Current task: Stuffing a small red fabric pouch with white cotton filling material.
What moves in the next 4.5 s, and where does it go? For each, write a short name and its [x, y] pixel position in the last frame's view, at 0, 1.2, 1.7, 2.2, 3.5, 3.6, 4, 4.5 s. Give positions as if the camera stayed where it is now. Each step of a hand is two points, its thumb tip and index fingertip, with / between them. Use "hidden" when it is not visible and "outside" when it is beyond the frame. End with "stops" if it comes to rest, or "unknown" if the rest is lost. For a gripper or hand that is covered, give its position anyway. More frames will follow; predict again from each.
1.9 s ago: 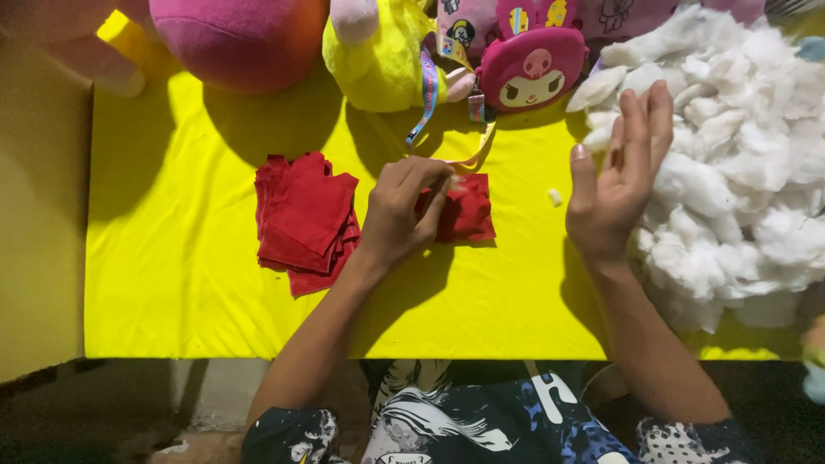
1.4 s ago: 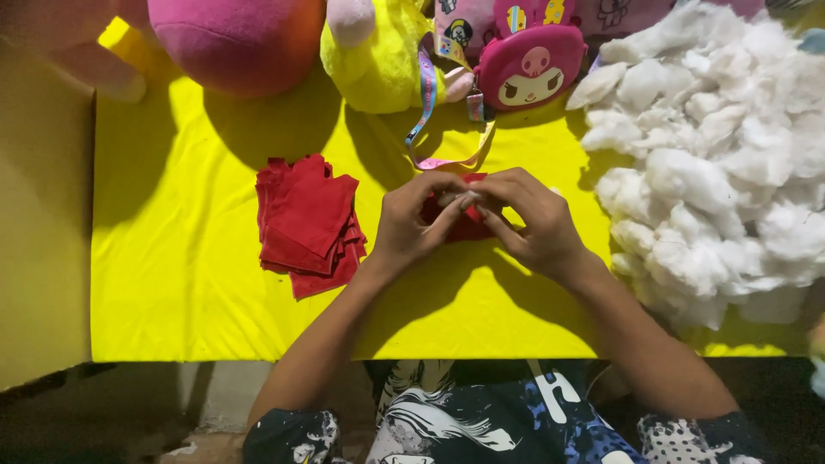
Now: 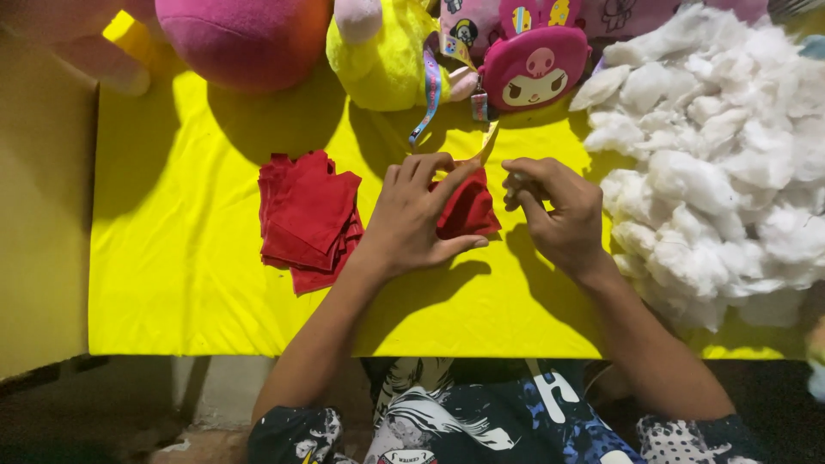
left hand: [483, 239]/[477, 161] [476, 238]/[476, 156] [473, 234]/[473, 155] [479, 230]/[473, 152] [489, 228]/[485, 162] [484, 218]/[480, 166] [480, 217]/[479, 170] [478, 215]/[478, 171]
right hand: [516, 181]/[507, 162] [496, 199]/[494, 185] [490, 205]/[480, 197] [491, 209]/[470, 193] [489, 204]/[484, 190] [490, 202]/[487, 182] [484, 213]/[477, 191] [484, 212]/[478, 178]

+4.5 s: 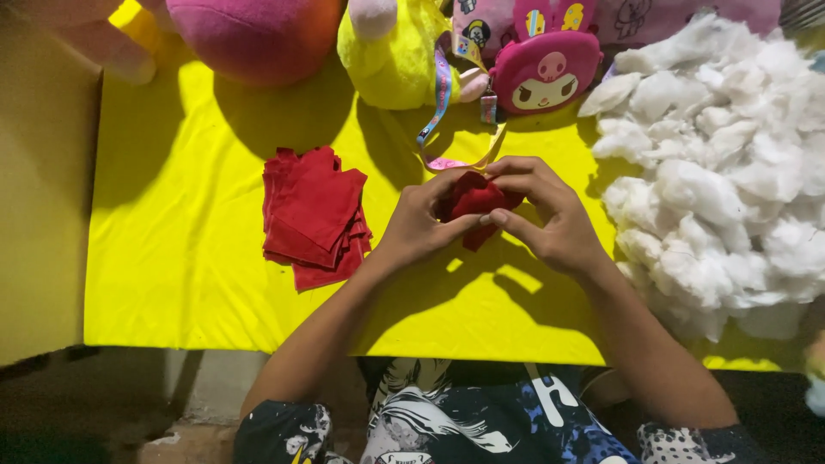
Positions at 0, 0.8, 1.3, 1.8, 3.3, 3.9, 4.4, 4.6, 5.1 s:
left hand: [485, 217]/[487, 173] [489, 221]/[496, 183] [478, 202]/[484, 187] [476, 193]/[485, 182] [478, 186]/[483, 175] [488, 196]/[486, 174] [491, 200]/[490, 181] [485, 202]/[487, 187] [481, 202]/[485, 190]
right hand: [492, 214]/[487, 180] [493, 215]/[485, 198] [493, 206]/[495, 197] [489, 215]/[481, 198] [480, 226]/[475, 194] [506, 199]/[496, 186] [498, 198]/[495, 195] [493, 203]/[491, 199] [495, 201]/[496, 201]

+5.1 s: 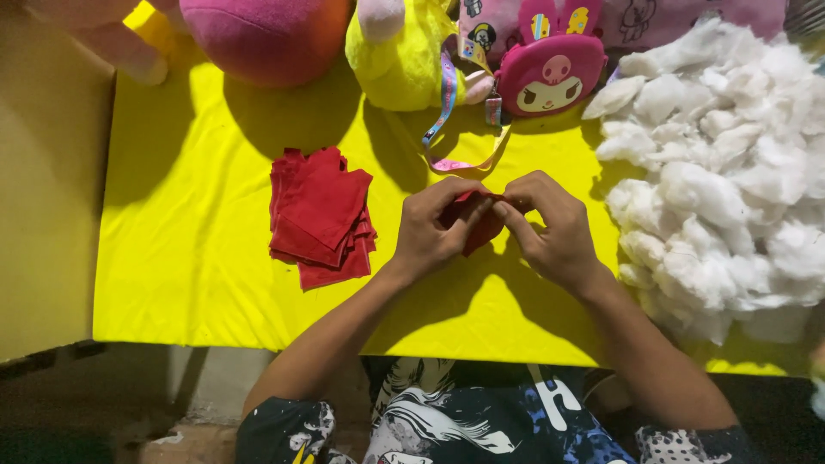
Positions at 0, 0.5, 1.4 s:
right hand: [500, 202]/[500, 203] [507, 194]/[503, 186] [504, 201]/[502, 192]

